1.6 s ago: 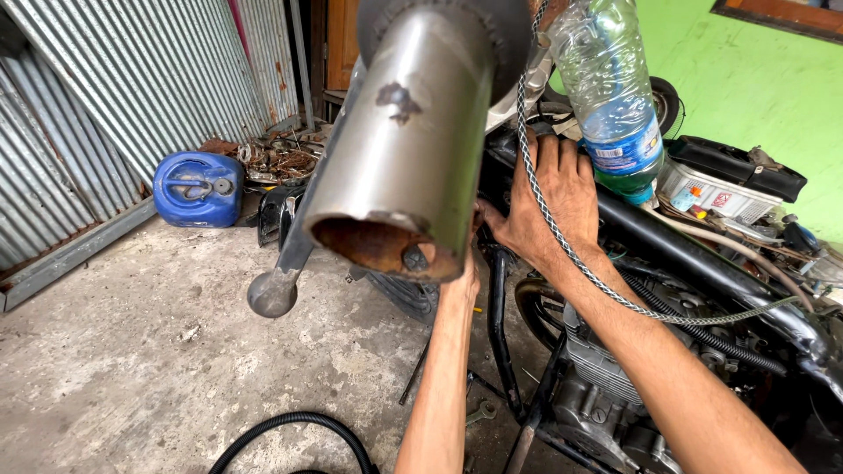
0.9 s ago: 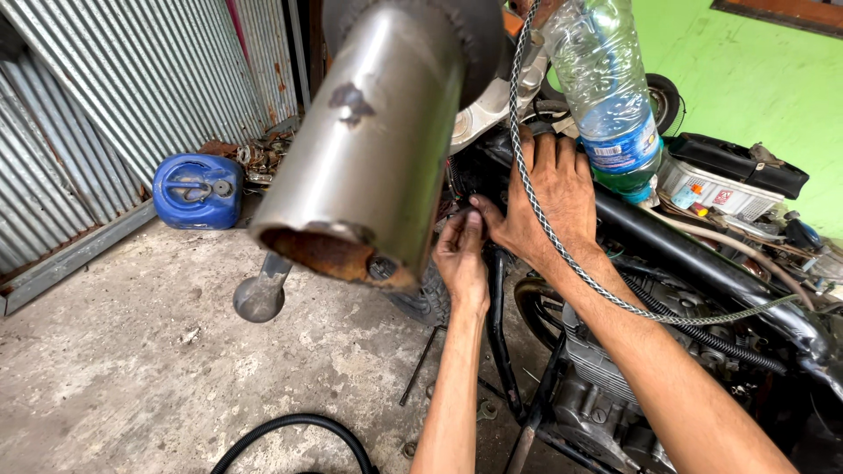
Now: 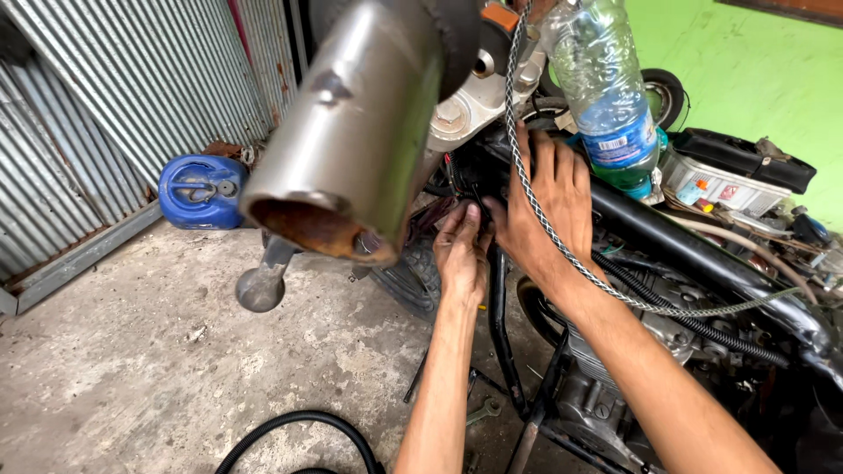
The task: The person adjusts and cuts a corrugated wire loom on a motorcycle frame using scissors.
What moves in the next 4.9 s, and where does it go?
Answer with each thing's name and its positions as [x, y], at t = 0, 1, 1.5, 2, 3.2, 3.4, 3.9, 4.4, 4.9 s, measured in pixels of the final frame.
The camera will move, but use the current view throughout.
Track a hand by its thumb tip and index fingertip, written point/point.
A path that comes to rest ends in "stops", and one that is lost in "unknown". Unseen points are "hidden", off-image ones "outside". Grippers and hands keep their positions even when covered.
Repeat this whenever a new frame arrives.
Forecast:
black corrugated wire loom: [659, 302] [601, 261] [603, 266] [606, 265] [609, 264] [632, 271] [634, 270] [641, 271] [623, 274]
left hand: [476, 205]/[474, 201] [603, 301]/[589, 282] [565, 264]/[571, 261] [601, 284]/[594, 260] [604, 262]/[602, 273] [627, 274]/[624, 278] [658, 291]/[644, 291] [762, 339]/[737, 331] [769, 351]/[764, 350]
right hand: [490, 203]/[521, 125] [660, 307]/[640, 288] [660, 307]/[642, 289] [648, 284]/[653, 277] [664, 336]/[687, 339] [721, 318]/[739, 326] [745, 351]/[774, 322] [789, 362]/[839, 298] [813, 401]/outside

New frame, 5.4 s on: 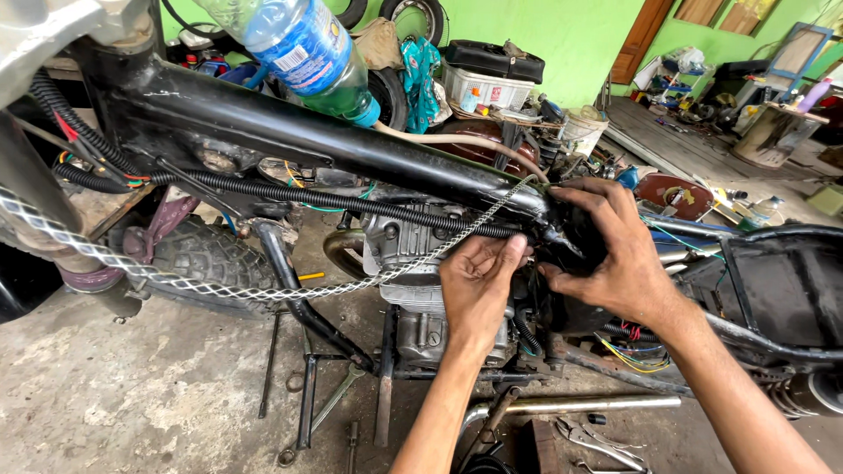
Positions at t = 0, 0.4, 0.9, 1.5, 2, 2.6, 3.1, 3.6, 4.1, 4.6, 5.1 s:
black corrugated wire loom: [382, 208] [382, 210] [369, 204] [376, 204] [368, 203] [362, 203] [358, 203] [370, 203] [366, 204] [370, 210] [364, 210]
left hand: [524, 245]/[518, 243] [516, 241]/[517, 245] [471, 239]/[448, 245] [510, 235]/[518, 227] [507, 234]/[527, 228] [521, 232]/[521, 228] [501, 243]/[521, 228] [513, 244]/[532, 232] [526, 234]/[525, 227] [528, 256]/[515, 257] [528, 243]/[525, 241]
right hand: [549, 269]/[556, 193] [533, 254]/[556, 192] [528, 245]/[555, 187] [533, 239]/[557, 188] [539, 249]/[561, 190] stops

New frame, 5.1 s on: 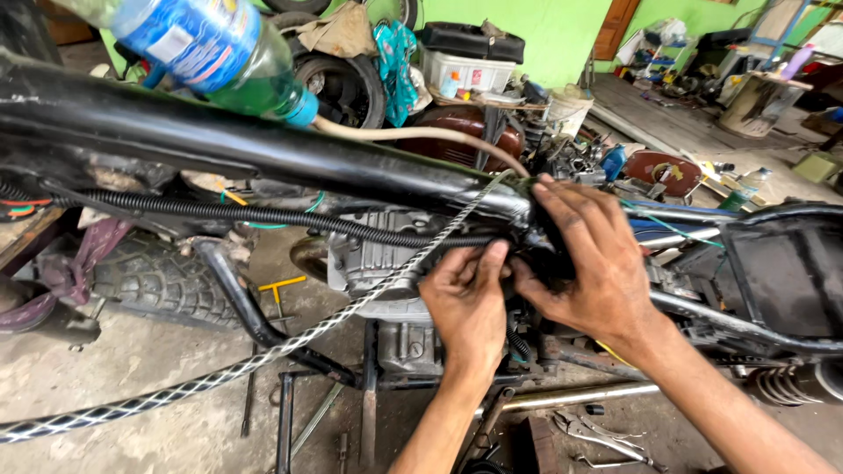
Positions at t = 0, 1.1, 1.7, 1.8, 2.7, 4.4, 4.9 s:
black corrugated wire loom: [316, 221] [314, 217] [318, 217] [320, 215] [316, 215] [361, 246] [337, 224]
left hand: [508, 247]/[504, 245] [509, 237]/[503, 253] [502, 239]/[498, 261] [507, 240]/[505, 248] [479, 260]/[488, 240] [494, 266]/[492, 234] [497, 262]/[506, 239]
right hand: [517, 257]/[537, 190] [511, 257]/[531, 196] [510, 259]/[529, 199] [510, 257]/[529, 196] [504, 258]/[534, 197] outside unknown

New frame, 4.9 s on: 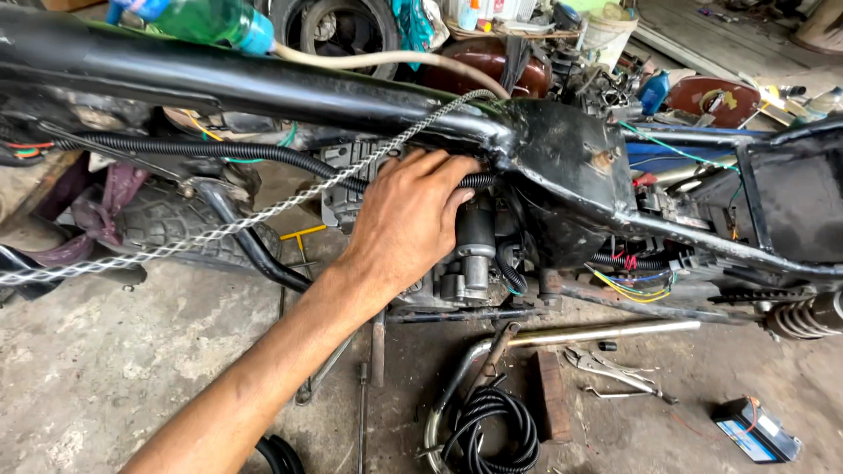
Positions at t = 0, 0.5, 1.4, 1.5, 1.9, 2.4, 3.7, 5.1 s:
black corrugated wire loom: [296, 158] [295, 157] [291, 156] [293, 157] [291, 157] [287, 156] [279, 154] [281, 158]
metal scissors with dark handles: hidden [569, 398] [484, 263] [487, 262] [487, 254] [473, 250] [500, 230] [484, 230]
left hand: [465, 192]/[475, 167] [470, 195]/[487, 169] [474, 203]/[494, 165] [471, 204]/[495, 161] [470, 196]/[484, 162] [470, 198]/[483, 165] [475, 205]/[468, 140] [468, 197]/[450, 191]

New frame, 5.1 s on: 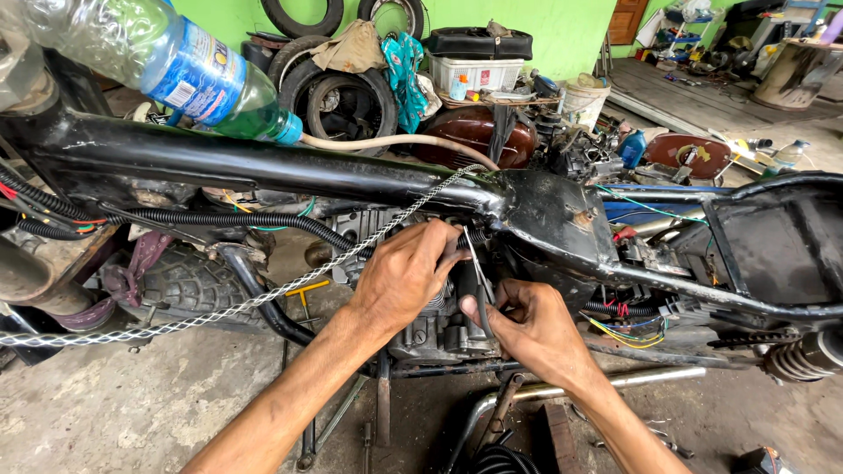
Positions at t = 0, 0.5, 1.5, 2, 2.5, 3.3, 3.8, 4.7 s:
metal scissors with dark handles: [479, 279] [504, 285] hidden hidden hidden hidden hidden hidden
left hand: [465, 251]/[448, 246] [472, 257]/[453, 233] [467, 243]/[470, 226] [448, 255]/[470, 240] [349, 234]/[372, 225] [357, 229]/[372, 218] [132, 216]/[143, 227] [205, 227]/[162, 234]
right hand: [464, 301]/[499, 327] [488, 309]/[513, 335] unknown

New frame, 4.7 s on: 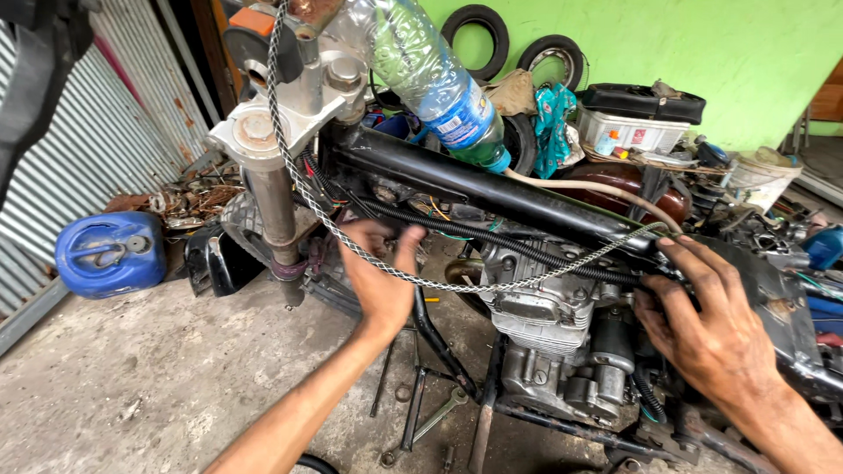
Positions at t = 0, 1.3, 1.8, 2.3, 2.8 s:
black corrugated wire loom: [485, 234] [504, 240] [501, 237] stops
left hand: [418, 229]/[385, 227] [598, 287]/[619, 270] [633, 293]/[661, 283] [635, 290]/[658, 281] [635, 279]/[655, 290]
right hand: [638, 295]/[654, 281] [663, 296]/[708, 262] [663, 293]/[701, 245] [661, 289]/[693, 245] [664, 290]/[693, 242]

